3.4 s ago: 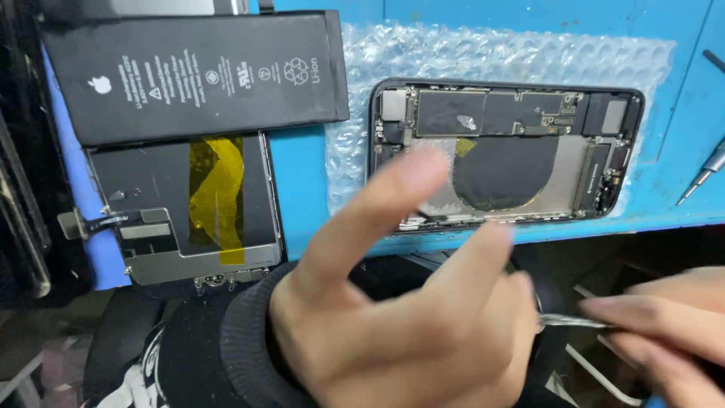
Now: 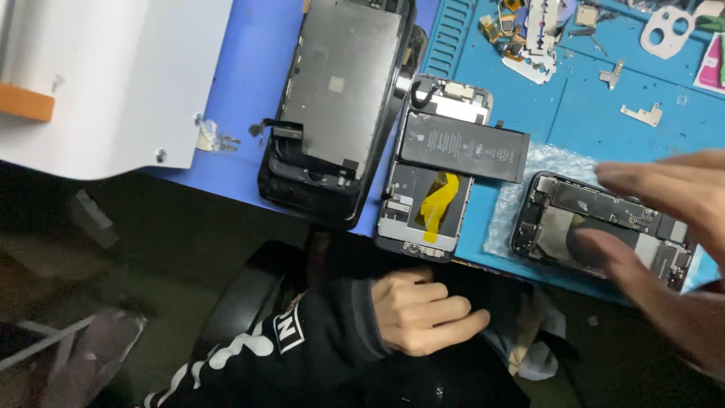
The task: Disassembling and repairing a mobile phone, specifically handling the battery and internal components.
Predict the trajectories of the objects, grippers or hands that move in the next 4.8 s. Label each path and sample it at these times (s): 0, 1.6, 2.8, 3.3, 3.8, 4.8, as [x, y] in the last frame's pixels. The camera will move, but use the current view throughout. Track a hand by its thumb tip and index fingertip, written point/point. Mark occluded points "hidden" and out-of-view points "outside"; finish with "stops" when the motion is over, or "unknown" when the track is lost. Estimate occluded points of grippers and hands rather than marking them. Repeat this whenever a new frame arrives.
black phone battery: [464, 146] [606, 156] [476, 179] [476, 179] [476, 179] hidden
left hand: [460, 323]/[483, 311] [434, 306]/[462, 295] [445, 285]/[468, 274] [427, 298]/[432, 303] [551, 267]/[591, 228] [578, 183]/[619, 157]
right hand: [594, 243]/[605, 197] [649, 222]/[644, 213] outside unknown

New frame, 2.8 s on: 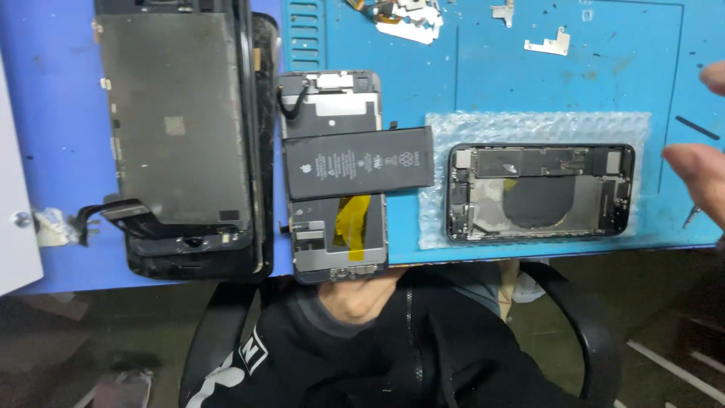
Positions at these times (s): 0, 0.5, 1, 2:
left hand: [395, 267]/[411, 251] [386, 280]/[392, 283] [450, 277]/[473, 231] [438, 185]/[476, 138]

